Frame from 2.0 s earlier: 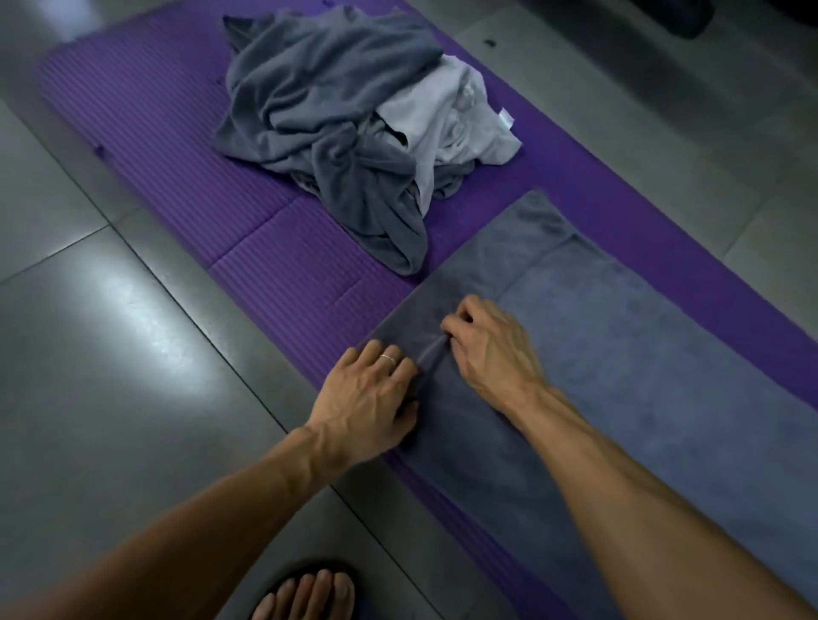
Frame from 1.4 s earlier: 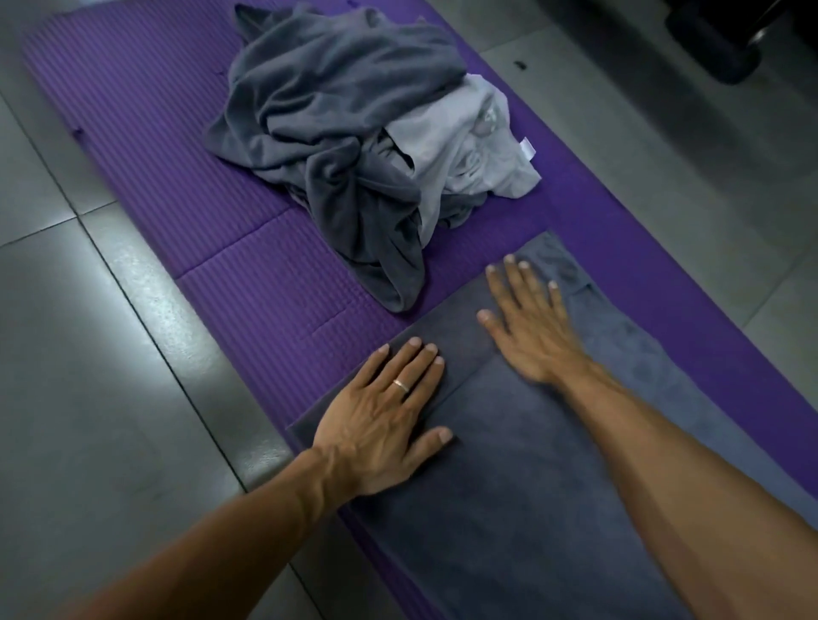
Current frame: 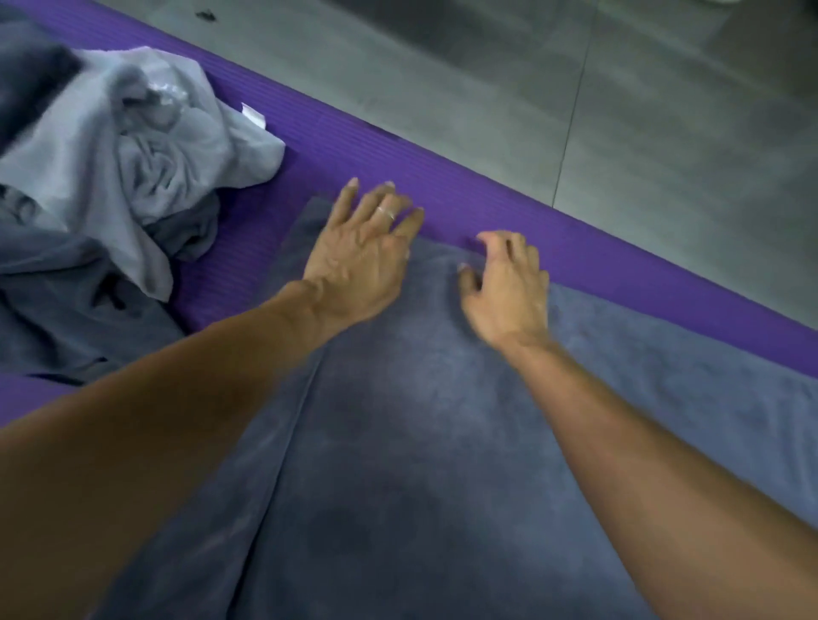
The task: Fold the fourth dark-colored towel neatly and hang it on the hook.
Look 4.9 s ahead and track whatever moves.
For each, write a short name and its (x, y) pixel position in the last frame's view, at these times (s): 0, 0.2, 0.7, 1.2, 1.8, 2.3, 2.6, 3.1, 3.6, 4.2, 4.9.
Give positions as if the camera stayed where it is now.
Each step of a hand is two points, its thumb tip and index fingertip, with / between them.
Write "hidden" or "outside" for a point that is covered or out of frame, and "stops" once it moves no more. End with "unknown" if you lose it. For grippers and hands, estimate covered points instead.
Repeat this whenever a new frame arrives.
dark gray towel with white logo: (524, 447) (524, 447) (524, 447) (524, 447) (524, 447) (524, 447) (524, 447) (524, 447) (524, 447) (627, 471) (568, 457)
left hand: (400, 253)/(408, 214) (439, 299)/(427, 245) (645, 369)/(624, 311) (683, 379)/(624, 306) (811, 512)/(767, 414) outside outside/(815, 549) outside outside outside outside
right hand: (461, 263)/(478, 234) (512, 318)/(528, 279) (690, 368)/(697, 337) (791, 394)/(765, 345) outside outside outside outside outside outside outside

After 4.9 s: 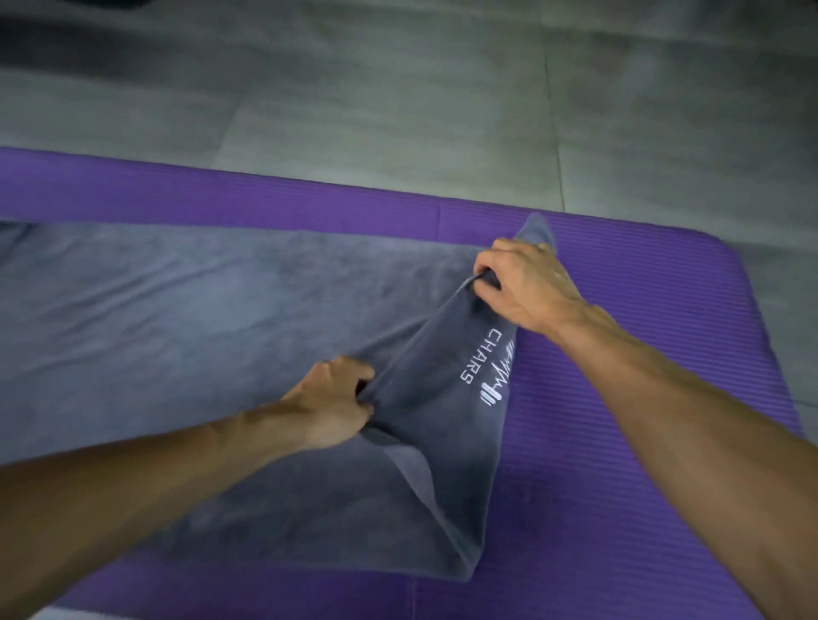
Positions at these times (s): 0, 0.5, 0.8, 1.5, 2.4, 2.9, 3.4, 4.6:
dark gray towel with white logo: (268, 371) (157, 370) (94, 390) (74, 366) (95, 371) stops
left hand: (370, 398)/(367, 396) (43, 393)/(45, 401) outside outside outside outside/(34, 276) (110, 285)/(110, 254) (205, 517)/(199, 448)
right hand: (476, 279)/(479, 276) (190, 240)/(210, 232) outside/(38, 226) outside outside (41, 286)/(67, 259) (147, 288)/(167, 259) (221, 420)/(226, 374)

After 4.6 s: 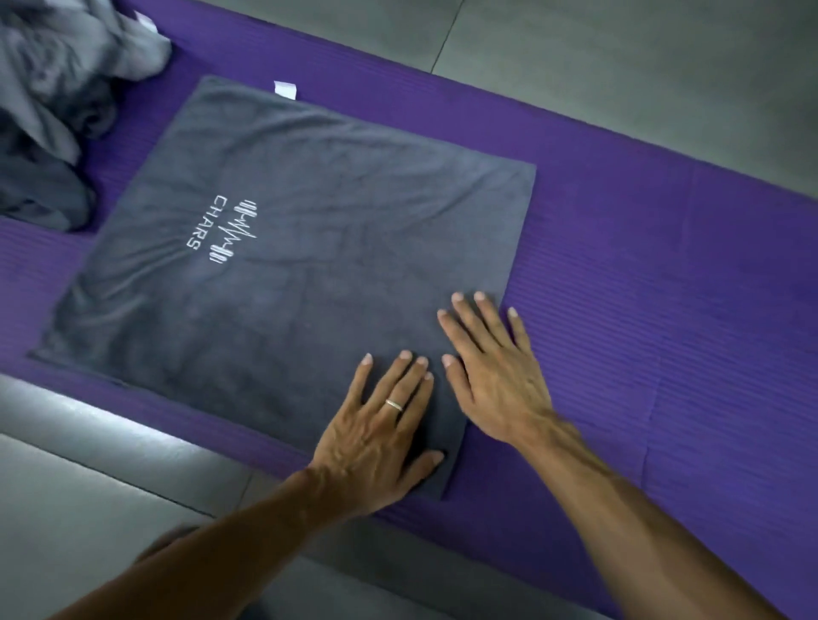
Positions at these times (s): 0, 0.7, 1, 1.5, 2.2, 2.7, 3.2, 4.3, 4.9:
dark gray towel with white logo: (307, 268) (314, 260) (324, 275) (347, 294) (293, 277) (293, 273) (293, 273) (284, 245) (363, 329)
left hand: (434, 445)/(421, 377) (407, 401)/(411, 407) (404, 400)/(415, 404) (316, 356)/(339, 362) (130, 313)/(138, 302) (248, 288)/(227, 251) (316, 297)/(277, 257) (307, 317)/(297, 324) (316, 358)/(315, 375)
right hand: (451, 356)/(451, 310) (523, 264)/(486, 218) (534, 238)/(519, 237) (485, 185)/(476, 186) (247, 168)/(241, 132) (265, 181)/(260, 139) (342, 196)/(344, 156) (410, 247)/(390, 226) (459, 292)/(469, 297)

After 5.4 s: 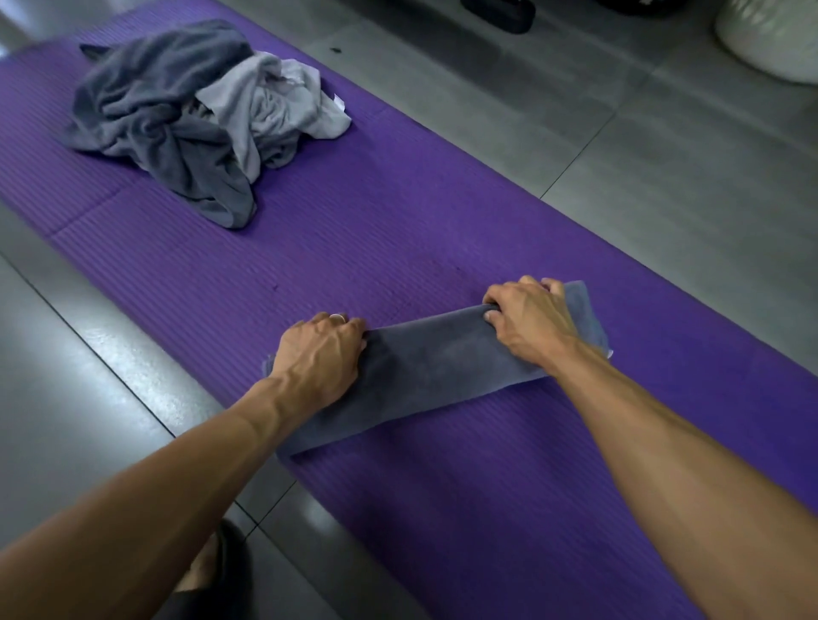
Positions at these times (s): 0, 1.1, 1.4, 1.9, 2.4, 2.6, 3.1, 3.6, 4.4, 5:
dark gray towel with white logo: (435, 364) (435, 356) (435, 356) (423, 336) (451, 342) (477, 366) (527, 373) (521, 373) (519, 370) (526, 378)
left hand: (366, 329)/(360, 328) (419, 384)/(415, 332) (375, 453)/(405, 367) (322, 340)/(329, 335) (390, 294)/(421, 301) (455, 369)/(462, 359) (495, 387)/(475, 363) (480, 423)/(505, 408) (485, 469)/(500, 396) (527, 393)/(516, 359)
right hand: (487, 304)/(487, 301) (460, 344)/(466, 309) (498, 339)/(521, 304) (334, 353)/(347, 341) (458, 335)/(447, 332) (500, 341)/(491, 348) (581, 331)/(588, 337) (578, 331)/(612, 312) (578, 370)/(569, 328) (545, 407)/(560, 352)

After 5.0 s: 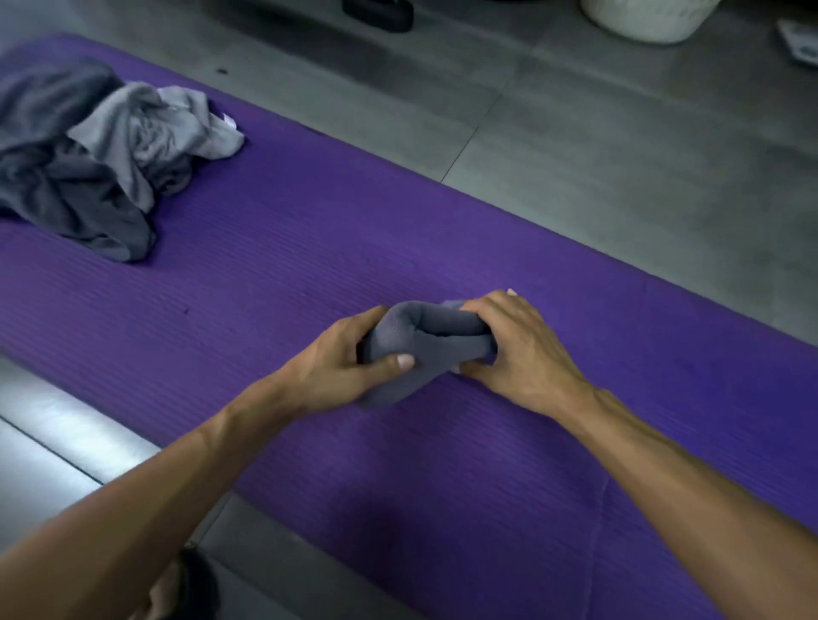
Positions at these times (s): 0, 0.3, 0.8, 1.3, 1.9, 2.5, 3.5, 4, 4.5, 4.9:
dark gray towel with white logo: (428, 345) (436, 343) (453, 329) outside hidden hidden hidden hidden hidden hidden
left hand: (414, 356)/(413, 329) (401, 328)/(390, 304) (403, 352)/(400, 323) unknown
right hand: (450, 368)/(455, 316) (459, 346)/(481, 335) (458, 330)/(491, 318) outside unknown

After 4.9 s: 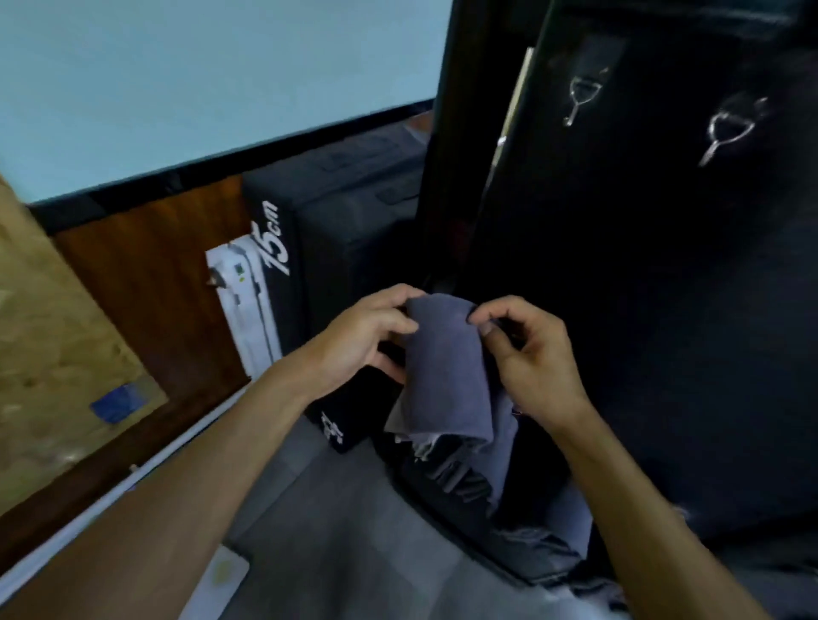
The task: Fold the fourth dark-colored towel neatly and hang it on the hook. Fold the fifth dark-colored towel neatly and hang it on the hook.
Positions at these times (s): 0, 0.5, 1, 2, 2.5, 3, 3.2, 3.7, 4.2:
dark gray towel with white logo: (447, 371) (525, 272) (509, 220) (489, 217) (482, 233) (482, 233) (482, 233) hidden hidden
left hand: (415, 329)/(440, 307) (534, 172)/(546, 153) (525, 124)/(548, 113) (529, 153)/(536, 134) (442, 357)/(434, 321) outside/(430, 602) outside outside unknown
right hand: (481, 328)/(465, 323) (580, 212)/(580, 188) (575, 148)/(586, 126) (551, 153)/(560, 143) (474, 348)/(494, 307) (458, 540)/(437, 494) outside outside unknown

